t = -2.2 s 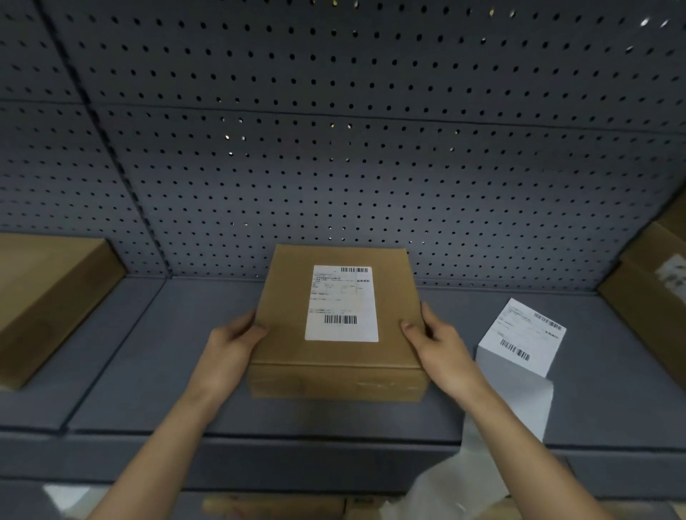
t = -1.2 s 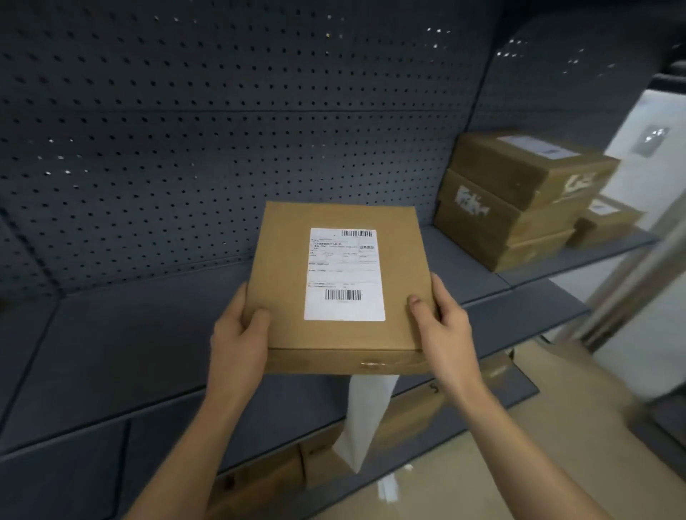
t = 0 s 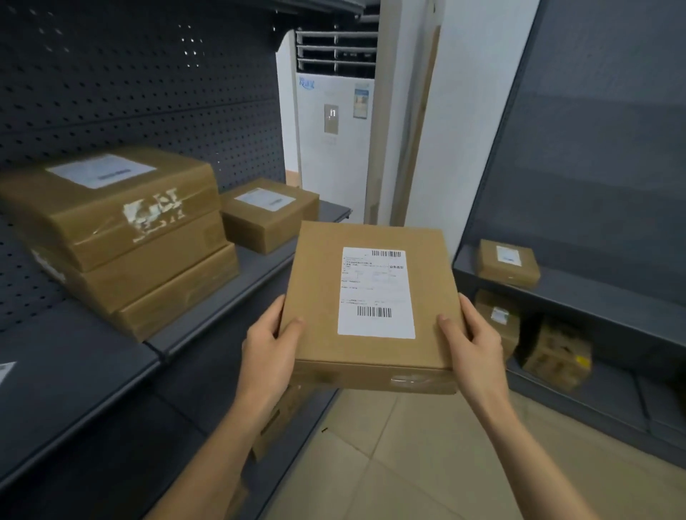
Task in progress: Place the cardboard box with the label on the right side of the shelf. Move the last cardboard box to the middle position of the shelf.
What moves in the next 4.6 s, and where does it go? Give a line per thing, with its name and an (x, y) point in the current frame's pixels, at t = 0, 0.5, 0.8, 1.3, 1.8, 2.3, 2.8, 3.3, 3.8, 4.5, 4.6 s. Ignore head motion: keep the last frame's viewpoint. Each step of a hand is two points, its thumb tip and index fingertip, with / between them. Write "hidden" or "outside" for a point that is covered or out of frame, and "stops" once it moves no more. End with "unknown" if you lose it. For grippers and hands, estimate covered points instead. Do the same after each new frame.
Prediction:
cardboard box with shipping label: (372, 305) (335, 202) (303, 183) (281, 172) (268, 173) (270, 174) (274, 173) (280, 183) stops
left hand: (301, 316)/(314, 297) (288, 210)/(293, 194) (263, 196)/(263, 181) (249, 193)/(254, 178) (241, 183)/(237, 182) (242, 182)/(233, 181) (249, 177)/(228, 184) (236, 208)/(237, 217) outside unknown
right hand: (443, 312)/(450, 286) (384, 201)/(381, 185) (345, 179)/(338, 168) (305, 165)/(300, 154) (287, 159)/(283, 154) (288, 160)/(282, 158) (290, 155)/(285, 157) (268, 179)/(261, 184) (125, 356)/(116, 361) unknown

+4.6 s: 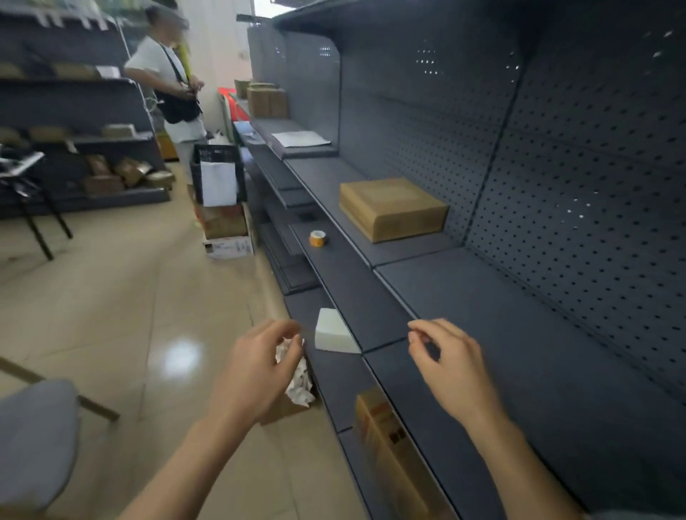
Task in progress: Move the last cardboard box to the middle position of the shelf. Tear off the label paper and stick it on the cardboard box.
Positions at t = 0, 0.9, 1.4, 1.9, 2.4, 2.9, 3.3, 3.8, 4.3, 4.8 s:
flat brown cardboard box: (392, 208) (392, 208) (387, 209) (391, 214) (418, 220) (506, 328) (559, 353) (591, 347) (607, 360) (622, 359)
left hand: (298, 337)/(304, 332) (290, 196)/(293, 193) (347, 180)/(351, 171) (363, 186)/(365, 183) (388, 193)/(391, 196) (469, 287)/(471, 289) (518, 317)/(513, 323) (550, 321)/(524, 325) (551, 325)/(530, 329) (634, 374)/(650, 367)
right hand: (413, 335)/(408, 329) (343, 204)/(349, 199) (388, 198)/(414, 193) (392, 206)/(418, 209) (423, 225)/(447, 223) (532, 370)/(607, 403) (617, 414)/(660, 414) (672, 409)/outside (674, 424)/outside outside

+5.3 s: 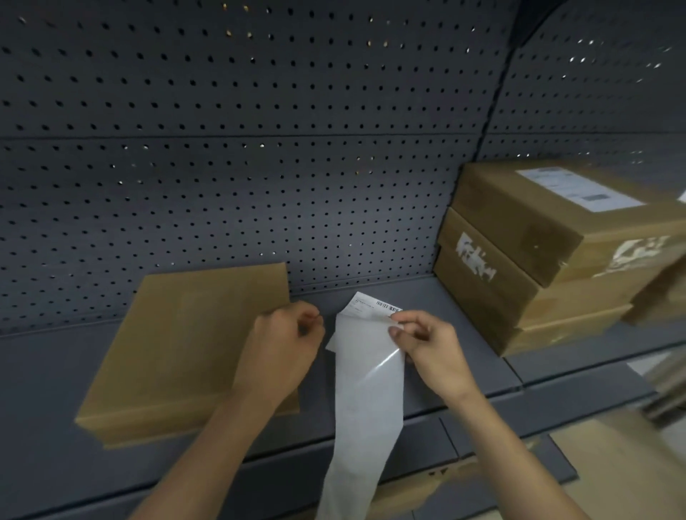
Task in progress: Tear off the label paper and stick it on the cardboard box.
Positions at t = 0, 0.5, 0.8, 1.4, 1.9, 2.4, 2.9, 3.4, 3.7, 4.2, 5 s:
long strip of label backing paper: (367, 402) (386, 389) (376, 390) (360, 399) (366, 404) (362, 392) (353, 377) (336, 381) (328, 385) (335, 393) (338, 436)
white barcode shipping label: (370, 308) (377, 295) (378, 301) (376, 295) (379, 298) (387, 292) (423, 278) (434, 254) (445, 248) (441, 227) (340, 244)
left hand: (316, 319)/(322, 317) (354, 302)/(351, 319) (357, 317)/(359, 312) (370, 327)/(377, 319) (372, 331)/(378, 334) (351, 320)/(356, 331) (328, 315)/(333, 318) (302, 323)/(306, 333) (299, 328)/(303, 338) (309, 346)/(311, 358) (267, 303)/(281, 306)
right hand: (392, 330)/(391, 322) (407, 328)/(405, 309) (411, 317)/(406, 313) (381, 320)/(372, 318) (391, 320)/(381, 325) (415, 297)/(402, 304) (456, 262)/(448, 266) (464, 239)/(463, 236) (475, 241)/(465, 240) (467, 229)/(463, 222) (363, 223)/(349, 227)

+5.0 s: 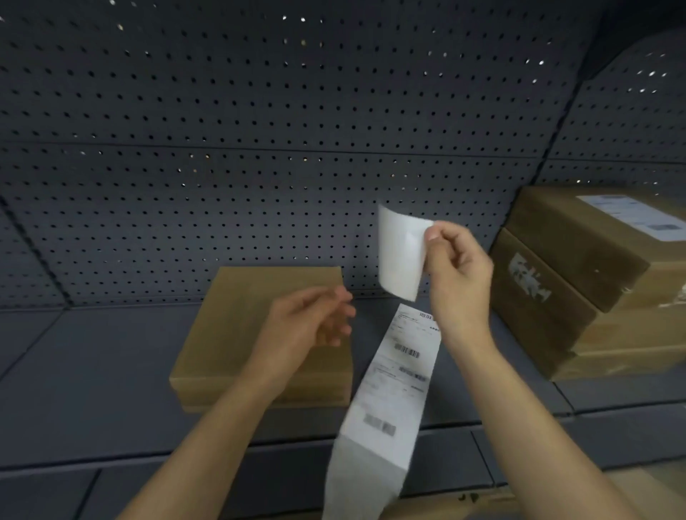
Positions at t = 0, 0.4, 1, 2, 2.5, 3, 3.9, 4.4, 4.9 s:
white barcode shipping label: (402, 252) (281, 265) (260, 276) (254, 289) (254, 296) (256, 301) (256, 302) (261, 301) (264, 313)
left hand: (343, 295)/(352, 301) (281, 263)/(305, 278) (252, 291)/(266, 285) (237, 302)/(240, 308) (243, 326)/(239, 317) (245, 342)/(241, 320) (246, 350)/(241, 324) (247, 344)/(239, 311) (246, 317)/(225, 293)
right hand: (433, 233)/(421, 235) (318, 289)/(309, 284) (304, 297)/(302, 294) (297, 293)/(293, 300) (282, 317)/(294, 308) (284, 326)/(296, 311) (283, 344)/(294, 314) (287, 336)/(311, 291) (293, 317)/(314, 297)

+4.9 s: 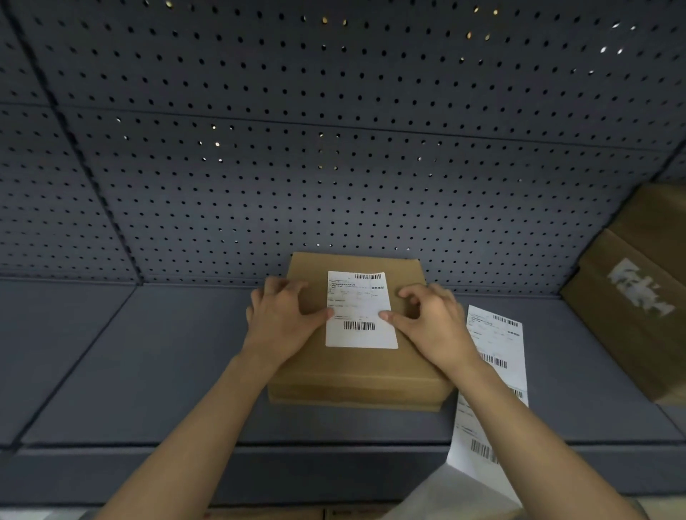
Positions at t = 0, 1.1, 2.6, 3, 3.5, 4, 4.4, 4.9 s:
left hand: (334, 309)/(306, 282) (319, 290)/(288, 266) (304, 287)/(286, 271) (304, 287)/(297, 279) (304, 287)/(296, 278) (305, 285)/(292, 270) (303, 287)/(299, 281) (291, 341)/(300, 327)
right hand: (381, 313)/(399, 293) (346, 332)/(331, 305) (326, 302)/(319, 274) (329, 338)/(316, 308) (334, 314)/(329, 284) (365, 288)/(369, 264) (381, 285)/(385, 279) (424, 329)/(425, 311)

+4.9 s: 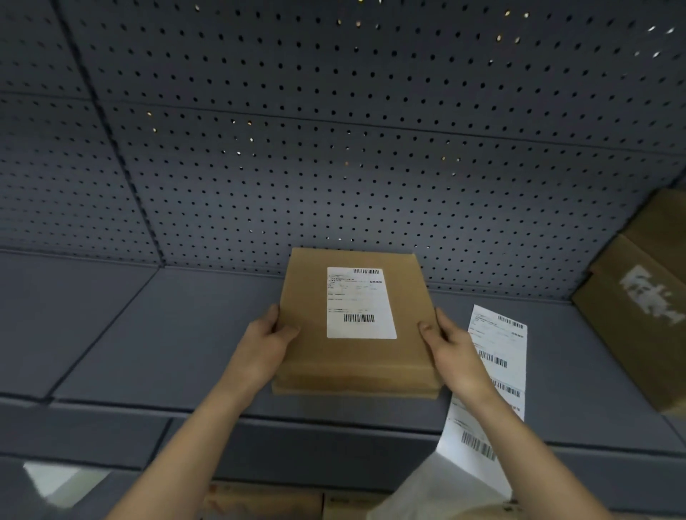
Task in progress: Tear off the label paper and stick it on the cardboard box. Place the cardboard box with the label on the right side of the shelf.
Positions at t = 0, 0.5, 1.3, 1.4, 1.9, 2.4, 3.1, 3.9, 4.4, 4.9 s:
flat brown cardboard box: (357, 321) (358, 327) (593, 492) outside outside outside outside outside outside outside
white barcode shipping label: (360, 302) (358, 309) (611, 479) outside hidden outside outside outside outside outside
left hand: (294, 324)/(304, 312) (291, 343)/(287, 312) (474, 460)/(493, 401) (554, 506)/(572, 437) outside outside outside outside outside outside
right hand: (422, 321)/(426, 305) (430, 328)/(430, 306) outside outside unknown

